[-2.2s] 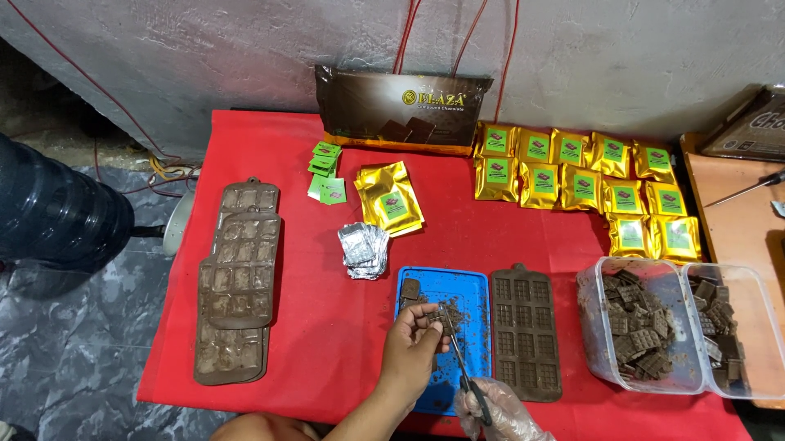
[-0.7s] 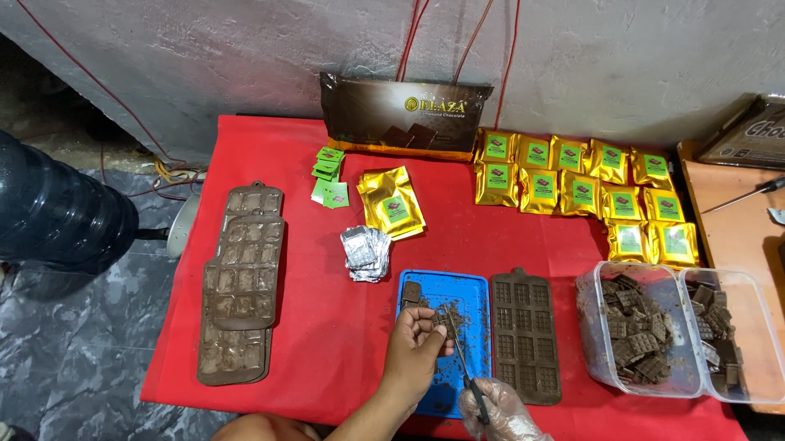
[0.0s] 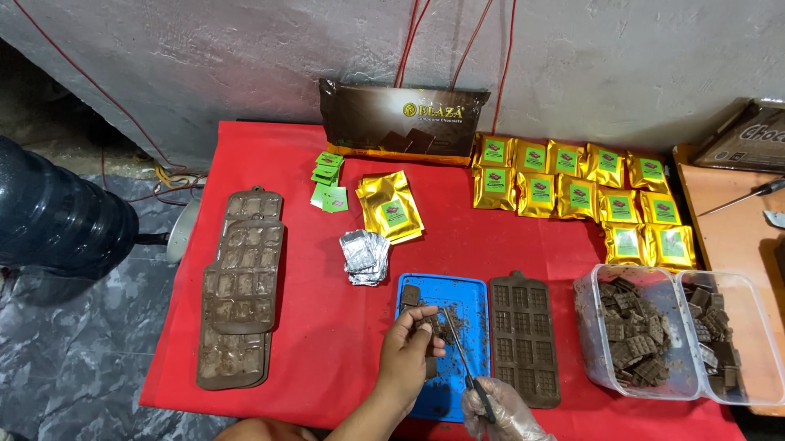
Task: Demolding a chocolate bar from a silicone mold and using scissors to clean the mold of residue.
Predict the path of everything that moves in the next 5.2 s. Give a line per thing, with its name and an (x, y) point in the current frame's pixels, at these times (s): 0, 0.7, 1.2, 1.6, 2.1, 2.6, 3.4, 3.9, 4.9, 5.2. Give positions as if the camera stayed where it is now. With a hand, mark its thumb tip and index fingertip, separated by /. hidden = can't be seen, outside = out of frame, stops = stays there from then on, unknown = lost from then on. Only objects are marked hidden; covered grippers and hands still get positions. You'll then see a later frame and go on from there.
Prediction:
black-handled scissors: (467, 367) (473, 370) (494, 352) (491, 372) (479, 372) (475, 368) (475, 379) stops
small chocolate bar: (429, 326) (429, 325) (419, 320) (430, 327) (437, 329) (439, 328) (459, 339) (452, 327) hidden hidden
left hand: (424, 326)/(436, 310) (426, 323)/(418, 303) (420, 322)/(418, 314) (427, 326)/(430, 317) (433, 329)/(440, 319) (433, 329)/(440, 319) (447, 341)/(455, 331) (443, 336)/(445, 318) (389, 303)/(378, 286) (393, 306)/(384, 288)
right hand: (469, 396)/(478, 407) (482, 392)/(486, 403) (504, 386)/(528, 395) (494, 406)/(525, 404) (468, 400)/(495, 411) (473, 393)/(487, 398) (475, 342)/(475, 342) (458, 324)/(462, 327) (423, 290)/(423, 281) (403, 299)/(415, 297)

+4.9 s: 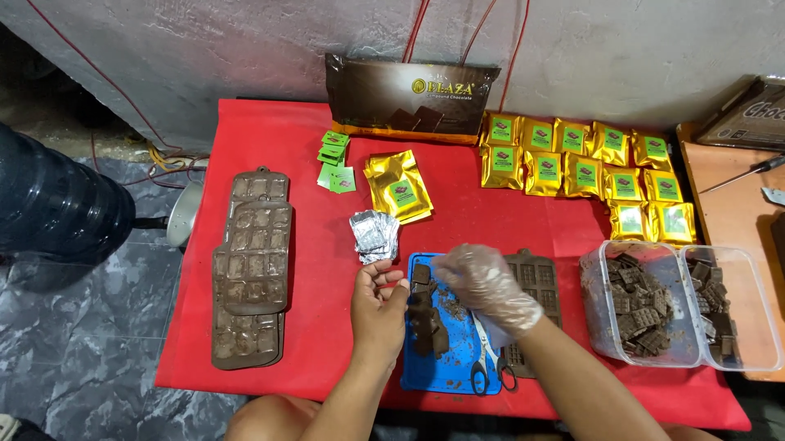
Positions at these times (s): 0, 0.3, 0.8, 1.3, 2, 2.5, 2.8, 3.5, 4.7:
black-handled scissors: (486, 352) (486, 352) (486, 352) (486, 352) (483, 351) (513, 344) (506, 320) (510, 330) (510, 337)
small chocolate bar: (421, 274) (422, 275) (433, 267) (455, 297) (443, 303) (440, 316) hidden hidden hidden
left hand: (403, 281)/(391, 265) (407, 283)/(398, 266) (410, 285)/(400, 267) (446, 300)/(451, 303) (446, 305)/(451, 303) (451, 318)/(456, 315) (472, 361)/(475, 353) (472, 362)/(473, 355) (477, 367)/(477, 358)
right hand: (434, 268)/(433, 259) (414, 278)/(425, 275) (429, 260)/(424, 247) (475, 301)/(475, 284) (479, 377)/(507, 376) (520, 374)/(549, 369) (517, 355)/(534, 330) (527, 365)/(550, 339) (530, 368)/(551, 349)

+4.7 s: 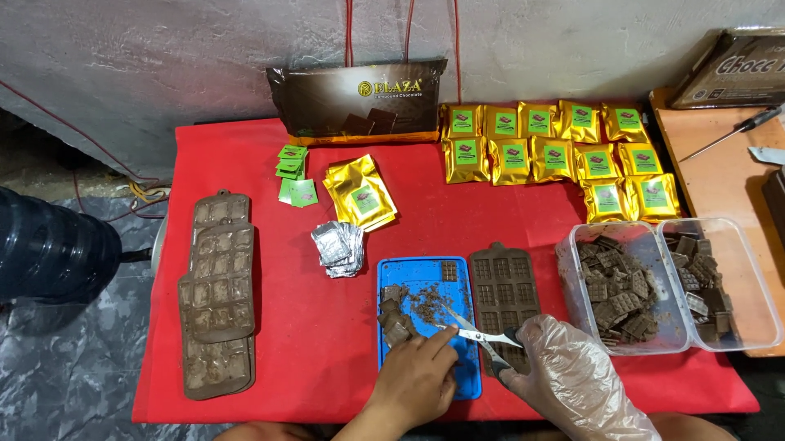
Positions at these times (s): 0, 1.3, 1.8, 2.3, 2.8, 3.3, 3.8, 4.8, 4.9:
black-handled scissors: (482, 338) (484, 333) (487, 334) (474, 350) (449, 359) (448, 359) (451, 361) (457, 353) (455, 356)
left hand: (449, 373)/(449, 364) (445, 365)/(445, 360) (447, 362)/(448, 356) (422, 318)/(425, 316) (425, 318)/(426, 301) (422, 319)/(412, 311) stops
right hand: (505, 368)/(525, 346) (510, 364)/(528, 339) (510, 368)/(526, 337) (471, 371)/(483, 380) (454, 386)/(450, 401) (457, 382)/(453, 403) (456, 384)/(456, 403) (458, 378)/(469, 386) (454, 379)/(468, 389)

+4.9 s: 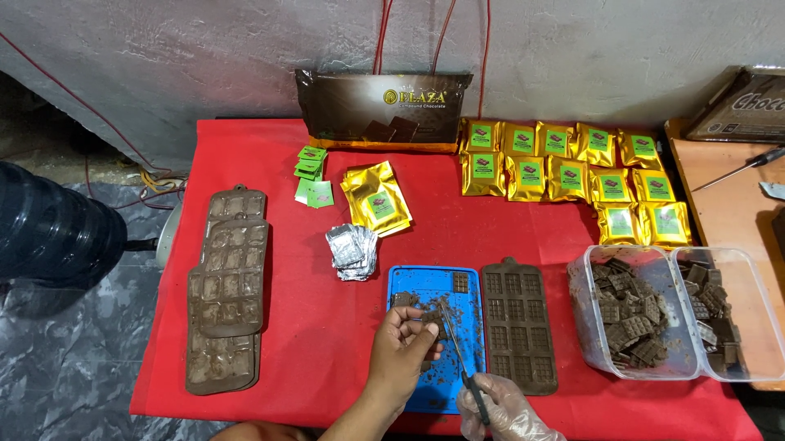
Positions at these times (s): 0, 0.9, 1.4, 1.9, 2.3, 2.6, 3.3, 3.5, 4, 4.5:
right hand: (461, 392)/(474, 404) (458, 381)/(469, 387) (462, 388)/(458, 401) (468, 380)/(471, 405) (461, 388)/(462, 406) (458, 393)/(460, 407) (454, 395)/(469, 407) (467, 383)/(474, 404) (475, 387)/(468, 402) (473, 380)/(466, 400)

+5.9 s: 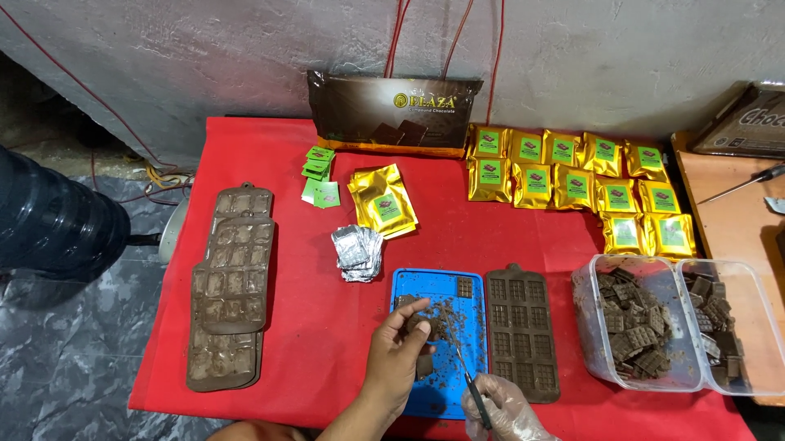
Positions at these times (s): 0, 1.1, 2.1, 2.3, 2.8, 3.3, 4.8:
left hand: (426, 324)/(426, 300) (427, 323)/(416, 303) (431, 326)/(422, 315) (437, 331)/(428, 320) (432, 331)/(431, 307) (426, 327)/(417, 291) (421, 322)/(408, 298)
right hand: (483, 380)/(475, 408) (470, 397)/(467, 414) (472, 392)/(478, 407) (464, 391)/(477, 409) (478, 389)/(471, 412) (468, 394)/(470, 410) (470, 395)/(488, 407)

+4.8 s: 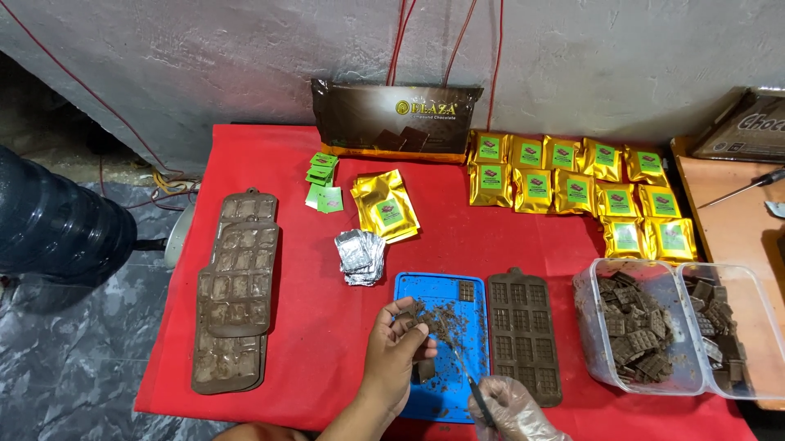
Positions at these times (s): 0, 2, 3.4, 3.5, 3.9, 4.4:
black-handled scissors: (469, 376) (494, 380) (493, 367) (491, 366) (485, 370) (479, 380)
small chocolate bar: (415, 326) (456, 288) stops
small chocolate bar: hidden (411, 307) (425, 333) (425, 335) (435, 335) (440, 336)
left hand: (423, 325)/(410, 301) (391, 313)/(394, 296) (424, 336)/(438, 327) (428, 336)/(441, 328) (432, 341)/(442, 332) (446, 345)/(424, 346)
right hand: (472, 397)/(491, 409) (518, 413)/(537, 402) (503, 383)/(505, 408) (495, 379)/(497, 410) (487, 388)/(489, 412) (487, 396)/(476, 422)

